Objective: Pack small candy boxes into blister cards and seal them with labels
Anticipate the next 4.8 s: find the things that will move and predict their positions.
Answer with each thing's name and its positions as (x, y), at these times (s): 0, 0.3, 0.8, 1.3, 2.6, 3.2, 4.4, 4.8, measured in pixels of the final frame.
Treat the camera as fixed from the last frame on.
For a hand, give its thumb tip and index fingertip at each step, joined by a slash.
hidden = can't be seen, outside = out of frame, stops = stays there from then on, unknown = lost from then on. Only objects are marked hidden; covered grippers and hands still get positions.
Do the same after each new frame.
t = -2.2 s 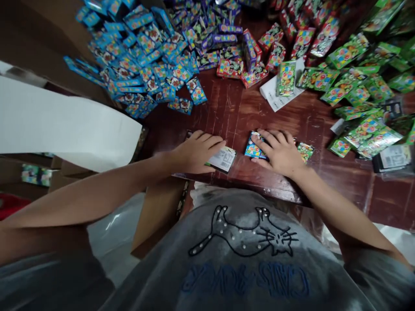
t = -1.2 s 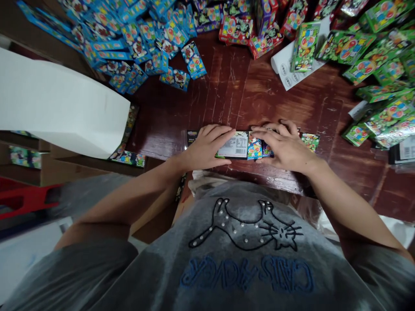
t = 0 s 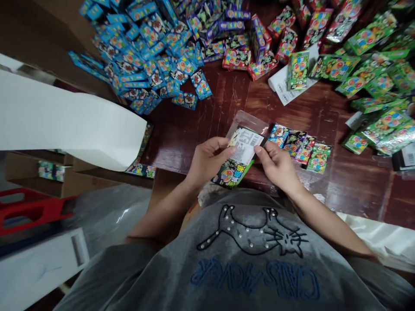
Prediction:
green and black blister card sleeve: (239, 155) (235, 148) (226, 161) (221, 159) (226, 163) (224, 150) (229, 156) (232, 155)
blue candy box: (278, 136) (278, 136) (276, 138) (271, 140) (273, 138) (273, 138) (262, 157) hidden
purple candy box: (292, 143) (292, 143) (290, 146) (285, 147) (289, 143) (289, 143) (273, 159) (270, 157)
left hand: (237, 148)/(235, 146) (228, 137)/(229, 132) (235, 163)/(226, 130) (225, 174)/(223, 136) (231, 177)/(231, 144) (230, 157)/(228, 133) (236, 171)/(244, 139) (241, 171)/(249, 143)
right hand: (254, 147)/(254, 154) (240, 162)/(245, 167) (272, 155)/(282, 123) (269, 159)/(274, 124) (241, 153)/(242, 152) (263, 163)/(268, 122) (274, 176)/(273, 141) (271, 171)/(269, 140)

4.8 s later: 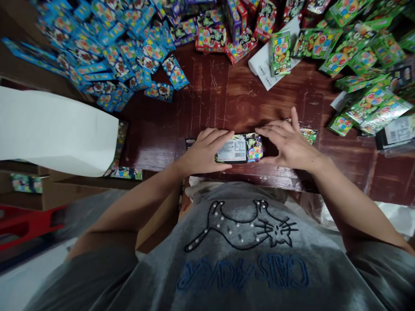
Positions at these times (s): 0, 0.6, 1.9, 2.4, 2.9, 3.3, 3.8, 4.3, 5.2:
green and black blister card sleeve: (217, 149) (227, 147) (233, 147) (245, 133) (245, 148) stops
green candy box: (309, 136) hidden (282, 138) (270, 106) hidden hidden hidden hidden hidden
white sticker label sheet: (271, 61) (271, 61) (271, 61) (271, 61) (271, 61) (271, 61) (271, 61) (271, 61) outside
left hand: (229, 164)/(234, 134) (240, 162)/(245, 133) (245, 163)/(257, 130) (258, 144)/(248, 100) (243, 137)/(228, 114) (233, 126)/(233, 117) (236, 110)/(236, 112) (238, 113)/(237, 115) (269, 6)/outside
right hand: (258, 161)/(253, 129) (270, 172)/(286, 120) (282, 158)/(275, 126) (278, 142)/(278, 96) (259, 129)/(261, 116) (255, 126)/(262, 107) (257, 115)/(255, 107) (255, 110)/(255, 116) outside/(316, 6)

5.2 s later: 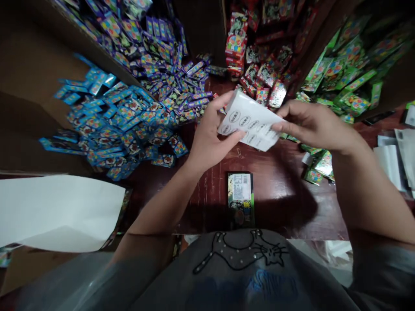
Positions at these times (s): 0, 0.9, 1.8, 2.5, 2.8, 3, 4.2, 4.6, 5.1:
green and black blister card sleeve: (241, 200) (241, 200) (241, 200) (241, 200) (241, 200) (243, 200) (223, 181) (243, 206) (236, 226)
white sticker label sheet: (252, 122) (293, 191) (302, 193) (297, 194) (299, 198) (289, 211) stops
left hand: (246, 132)/(228, 94) (282, 181)/(273, 173) (285, 181)/(279, 175) (286, 201)/(289, 194) (287, 203)/(287, 193) (237, 177)/(241, 172) (204, 179)/(194, 165) (228, 221)/(220, 205) (227, 211)/(226, 202)
right hand: (277, 129)/(274, 127) (300, 188)/(300, 187) (310, 186)/(312, 199) (306, 184)/(301, 183) (319, 197)/(318, 196) (314, 195)/(318, 184) (272, 197)/(294, 162) (251, 194)/(279, 160) (246, 212)/(265, 177)

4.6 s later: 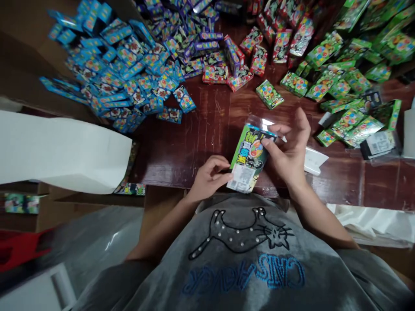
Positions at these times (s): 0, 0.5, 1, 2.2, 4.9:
green and black blister card sleeve: (250, 158) (240, 178) (235, 179) (246, 178) (159, 162)
stack of blister card sleeves: (379, 144) (379, 144) (379, 144) (379, 144) (223, 144)
left hand: (233, 172)/(226, 159) (234, 162)/(233, 154) (232, 158)/(229, 157) (246, 159)/(248, 155) (218, 132)/(216, 121)
right hand: (261, 141)/(297, 105) (253, 161)/(278, 125) (246, 158)/(262, 119) (255, 157)/(257, 150) (238, 152)/(237, 136)

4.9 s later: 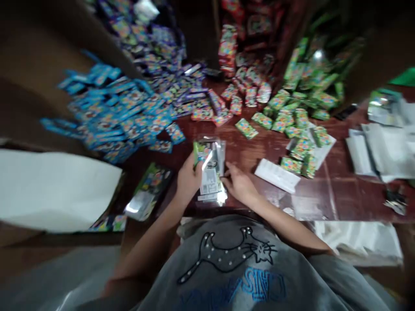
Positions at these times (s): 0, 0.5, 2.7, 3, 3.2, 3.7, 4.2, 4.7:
stack of blister card sleeves: (210, 170) (197, 183) (194, 173) stops
bunch of blister card sleeves: (385, 108) hidden (362, 126) (223, 164) (206, 160) (213, 160) (210, 154) (213, 154)
green and black blister card sleeve: hidden hidden hidden hidden (181, 159) (199, 171) (200, 176) (202, 171)
left hand: (204, 161)/(202, 151) (195, 169)/(200, 172) unknown
right hand: (222, 178)/(222, 163) (200, 162)/(201, 152) (366, 146)/(360, 153) (225, 172)/(232, 165) (208, 173)/(213, 159) (205, 184)/(214, 187) (202, 158)/(215, 167) (180, 99)/(189, 96)

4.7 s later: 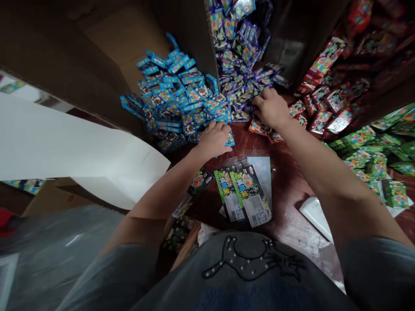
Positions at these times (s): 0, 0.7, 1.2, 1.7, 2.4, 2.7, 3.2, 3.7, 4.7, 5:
green and black blister card sleeve: (250, 195) (250, 195) (263, 194) (266, 213) (264, 220) (266, 217) (267, 214) (271, 209) stops
blue candy box: (229, 137) (285, 225) (287, 223) (301, 231) (283, 238) hidden hidden hidden hidden hidden
purple candy box: hidden (299, 234) (306, 236) (310, 248) (289, 241) (289, 237) (295, 235) hidden hidden hidden
green candy box: (371, 221) (371, 221) (371, 221) (371, 221) (371, 221) (371, 221) (371, 221) (371, 221) (355, 271) (332, 255)
left hand: (229, 150)/(229, 132) (282, 232)/(295, 215) (261, 232)/(292, 203) (259, 224)/(282, 206) (261, 234)/(279, 213) (263, 231)/(280, 212) (269, 231)/(283, 207) (283, 197)/(288, 175) (296, 264)/(311, 237) (304, 263)/(317, 234)
right hand: (247, 106)/(254, 103) (294, 255)/(314, 246) (291, 249)/(302, 211) (291, 245)/(315, 230) (283, 255)/(288, 226) (286, 253)/(290, 225) (287, 250)/(297, 226) (326, 240)/(350, 224) (369, 280)/(341, 258) (356, 255)/(347, 249)

